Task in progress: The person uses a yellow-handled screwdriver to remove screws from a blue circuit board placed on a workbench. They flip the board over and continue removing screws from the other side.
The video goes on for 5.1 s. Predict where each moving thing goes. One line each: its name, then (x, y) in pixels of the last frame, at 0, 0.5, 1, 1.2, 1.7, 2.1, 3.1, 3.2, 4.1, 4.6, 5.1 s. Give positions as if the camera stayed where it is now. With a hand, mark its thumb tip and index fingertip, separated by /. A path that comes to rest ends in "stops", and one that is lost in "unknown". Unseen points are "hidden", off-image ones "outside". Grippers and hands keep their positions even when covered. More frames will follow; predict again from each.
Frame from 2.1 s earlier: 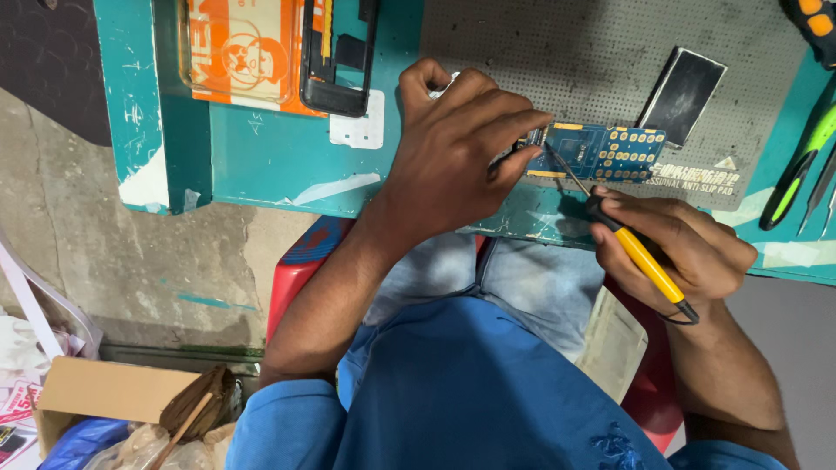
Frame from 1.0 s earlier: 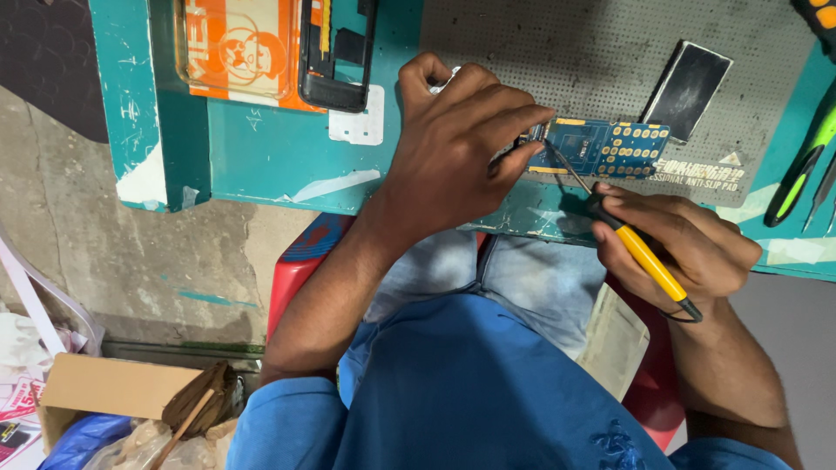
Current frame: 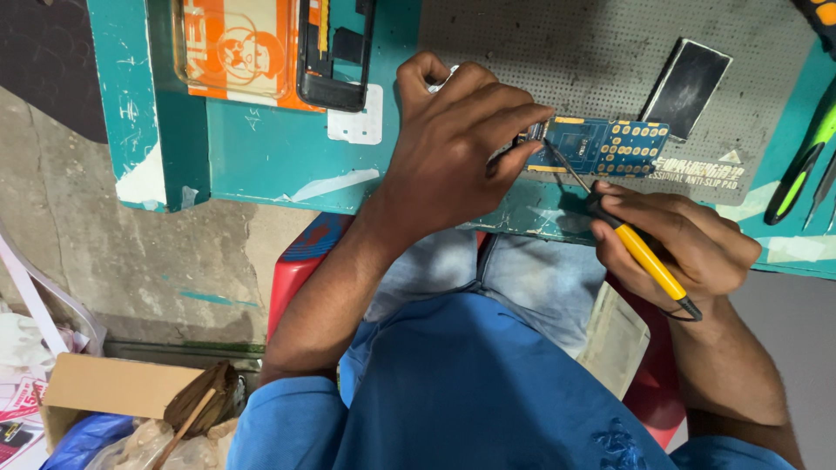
yellow-handled screwdriver: (622, 230) (622, 229) (633, 231) (649, 230) (605, 317) (597, 326) (641, 264) (647, 254) (654, 220) (655, 210) (650, 208)
blue circuit board: (588, 146) (586, 145) (590, 147) (591, 149) (549, 277) (549, 277) (549, 277) (549, 277) (549, 277) (603, 136) (604, 142)
left hand: (542, 147)/(547, 112) (539, 146)/(544, 111) (539, 150)/(549, 111) (536, 152)/(547, 116) (507, 266)/(501, 250) (485, 263)/(489, 260) (495, 222)/(496, 227) (522, 222)/(500, 212) (533, 150)/(544, 115) (525, 128)/(542, 107) (537, 166)/(542, 118)
right hand: (593, 216)/(616, 199) (593, 217)/(616, 199) (608, 218)/(629, 197) (625, 210)/(648, 189) (589, 312)/(599, 292) (584, 325)/(593, 304) (608, 255)/(634, 242) (612, 246)/(641, 233) (622, 222)/(653, 205) (621, 210)/(647, 194) (619, 211)/(646, 195)

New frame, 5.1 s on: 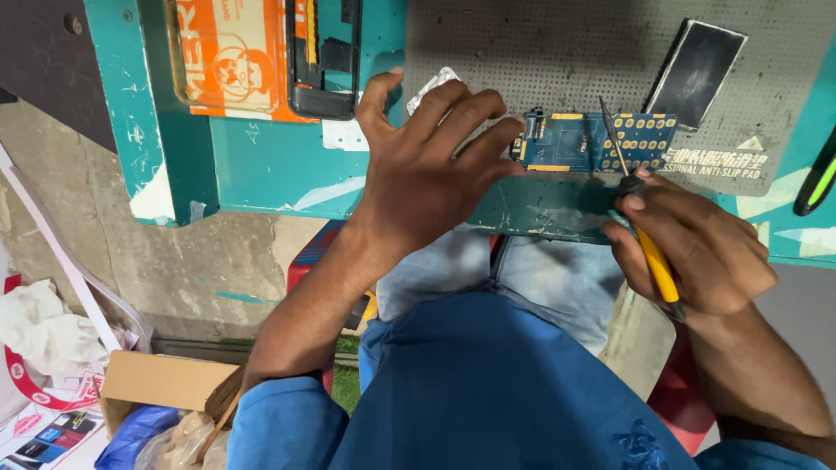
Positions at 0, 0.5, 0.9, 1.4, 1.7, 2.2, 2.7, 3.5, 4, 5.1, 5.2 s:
yellow-handled screwdriver: (635, 218) (635, 214) (638, 211) (647, 232) (625, 246) (627, 238) (622, 240) stops
right hand: (602, 221)/(630, 204) (600, 222)/(629, 202) (603, 219)/(633, 197) (630, 226)/(651, 212) (617, 229)/(631, 221) (613, 229)/(634, 221) (608, 223)/(623, 217) stops

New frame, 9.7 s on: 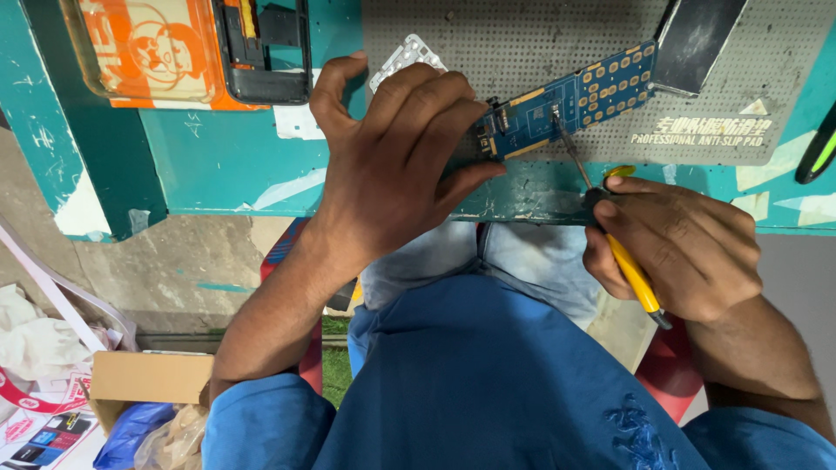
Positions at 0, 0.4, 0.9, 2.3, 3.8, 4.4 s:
yellow-handled screwdriver: (605, 227) (608, 230) (603, 227) (605, 231) (606, 232) (629, 229)
right hand: (584, 213)/(603, 203) (590, 213)/(607, 202) (588, 211)/(605, 201) (593, 217)/(608, 206) (595, 215)/(610, 206) (612, 226)/(638, 214)

